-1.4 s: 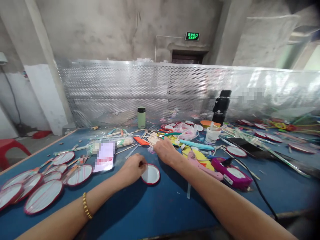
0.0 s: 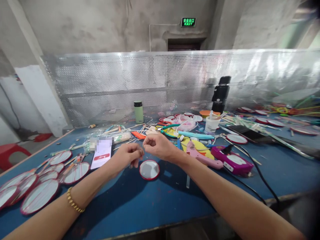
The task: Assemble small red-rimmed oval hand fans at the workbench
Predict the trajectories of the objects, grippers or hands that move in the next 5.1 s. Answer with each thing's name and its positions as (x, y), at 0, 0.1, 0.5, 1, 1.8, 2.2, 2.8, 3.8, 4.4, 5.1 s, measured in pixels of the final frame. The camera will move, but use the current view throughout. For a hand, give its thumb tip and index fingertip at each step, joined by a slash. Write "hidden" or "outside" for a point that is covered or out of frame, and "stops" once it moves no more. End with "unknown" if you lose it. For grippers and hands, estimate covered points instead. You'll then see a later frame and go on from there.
small red-rimmed oval fan face: (149, 170) (149, 170) (147, 176) (145, 173) (145, 157) (146, 162) (150, 168) (147, 169) stops
short thin wooden stick: hidden hidden hidden (155, 131) hidden hidden (150, 139) (144, 146) (140, 140) (147, 131)
left hand: (144, 154)/(142, 158) (144, 158)/(139, 163) (142, 165)/(142, 168) (146, 159)/(145, 162) (145, 155)/(142, 158) (145, 157)/(145, 161) (145, 157)/(150, 154) (143, 152)/(142, 154) (139, 147)/(138, 151) (148, 154)/(144, 156)
right hand: (146, 148)/(145, 149) (148, 147)/(147, 149) (151, 150)/(148, 151) (155, 136)/(155, 139) (147, 145)/(147, 146) (144, 153)/(147, 156) (150, 145)/(151, 146) (148, 148)/(146, 148) (148, 140)/(147, 145) (149, 133)/(145, 133)

